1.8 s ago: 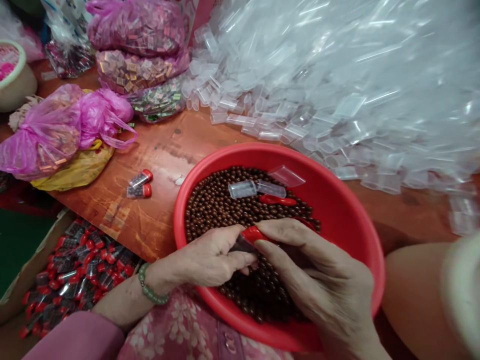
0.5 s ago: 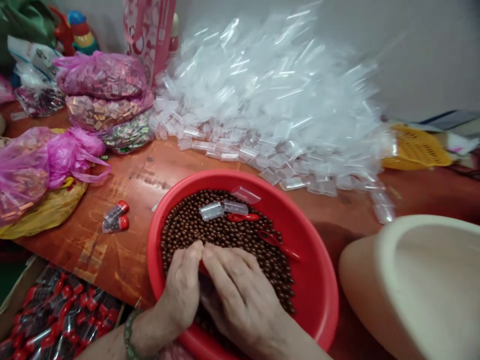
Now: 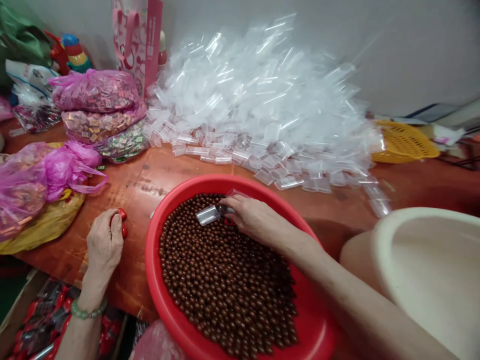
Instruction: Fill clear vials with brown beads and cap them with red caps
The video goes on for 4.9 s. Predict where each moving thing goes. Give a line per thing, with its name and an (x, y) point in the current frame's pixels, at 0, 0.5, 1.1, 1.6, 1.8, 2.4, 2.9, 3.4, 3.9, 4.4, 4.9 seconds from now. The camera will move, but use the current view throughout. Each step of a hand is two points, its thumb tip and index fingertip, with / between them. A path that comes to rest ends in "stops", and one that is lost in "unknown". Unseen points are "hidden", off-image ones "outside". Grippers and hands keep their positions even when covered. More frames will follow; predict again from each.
clear plastic vial: (155, 240) (133, 222) stops
red vial cap: (161, 249) (135, 234) stops
clear plastic vial: (226, 209) (230, 216) (211, 234) (204, 248) (203, 252) (198, 267) (202, 277) (201, 279) (194, 266) (196, 274) (199, 258)
red vial cap: (235, 225) (235, 225) (235, 225) (235, 225) (235, 225) (235, 225) (235, 225) (235, 225) (235, 225) (233, 220) (240, 212)
left hand: (118, 215)/(121, 213) (160, 250)/(162, 234) (167, 268)/(168, 254) (172, 266)/(176, 252) (171, 265)/(176, 243) (197, 284)/(184, 241) (217, 294)/(221, 278) (218, 294)/(215, 283) (215, 291)/(208, 273) (213, 286)/(218, 278) (220, 259)/(220, 258)
right hand: (228, 212)/(219, 209) (225, 213)/(228, 215) (214, 237)/(207, 231) (214, 244)/(206, 249) (210, 247)/(206, 256) (196, 282)/(186, 263) (213, 311)/(191, 269) (214, 302)/(212, 286) (227, 290)/(243, 285) (238, 223)/(233, 221) (235, 213)/(233, 201)

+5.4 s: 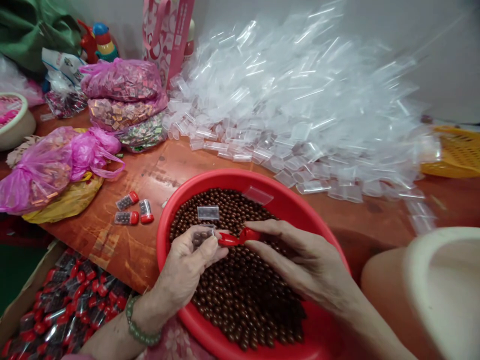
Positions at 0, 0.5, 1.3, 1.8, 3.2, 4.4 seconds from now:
clear plastic vial: (204, 239) (209, 239) (216, 250) (214, 253) (216, 260) hidden
red vial cap: (245, 236) (235, 235) (220, 234) (219, 238) (218, 251) hidden
left hand: (222, 238)/(218, 235) (228, 241)/(225, 237) (244, 258)/(232, 260) (230, 260)/(229, 260) (225, 269)/(225, 269) unknown
right hand: (247, 243)/(241, 227) (234, 246)/(219, 246) (218, 237)/(215, 224) (212, 258)/(212, 236) (219, 253)/(203, 241) (208, 258)/(199, 227)

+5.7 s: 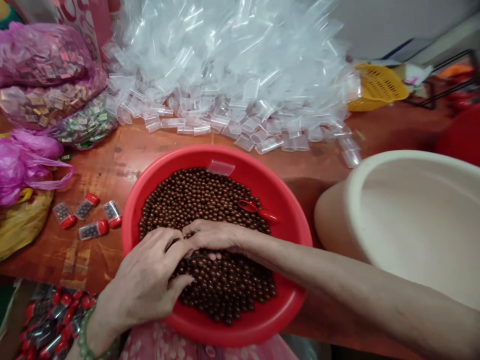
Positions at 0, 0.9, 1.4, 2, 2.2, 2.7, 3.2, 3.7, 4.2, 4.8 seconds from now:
clear plastic vial: hidden (176, 245) (186, 254) (191, 257) (198, 265) (205, 274) (204, 272) (203, 253) (200, 249) (209, 258)
red vial cap: (257, 210) (249, 209) (244, 208) (240, 242) (237, 248) (215, 261) (235, 253) (242, 259) (236, 260) (209, 261)
left hand: (187, 271)/(195, 252) (192, 255)/(195, 245) (209, 269)/(216, 261) (210, 273)/(210, 265) (225, 287)/(216, 269) (219, 291)/(222, 282) (219, 286)/(218, 272) (227, 282)/(225, 269) (215, 268)/(214, 259) (225, 278)/(232, 259)
right hand: (183, 255)/(187, 253) (222, 220)/(221, 217) (248, 215)/(243, 208) (236, 246)/(228, 230) (240, 250)/(236, 233) (224, 258)/(201, 240) (230, 254)/(231, 239) (241, 260)/(239, 241) (239, 262)/(232, 254) (214, 259)/(215, 251)

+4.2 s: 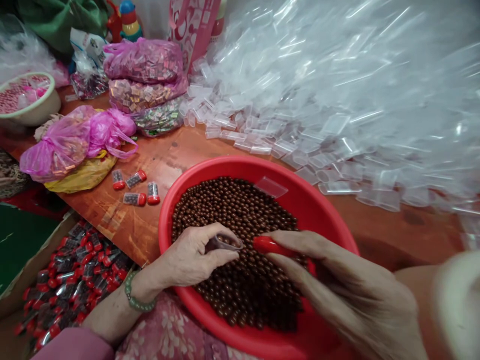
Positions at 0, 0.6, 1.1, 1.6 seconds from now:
red vial cap: (271, 246) (247, 236) (242, 237) (229, 233)
left hand: (241, 256)/(240, 251) (250, 264)/(261, 255) (246, 263)/(260, 252) (243, 258)/(250, 254)
right hand: (270, 257)/(266, 244) (246, 241)/(251, 234) (239, 242)/(241, 237) (210, 262)/(228, 222)

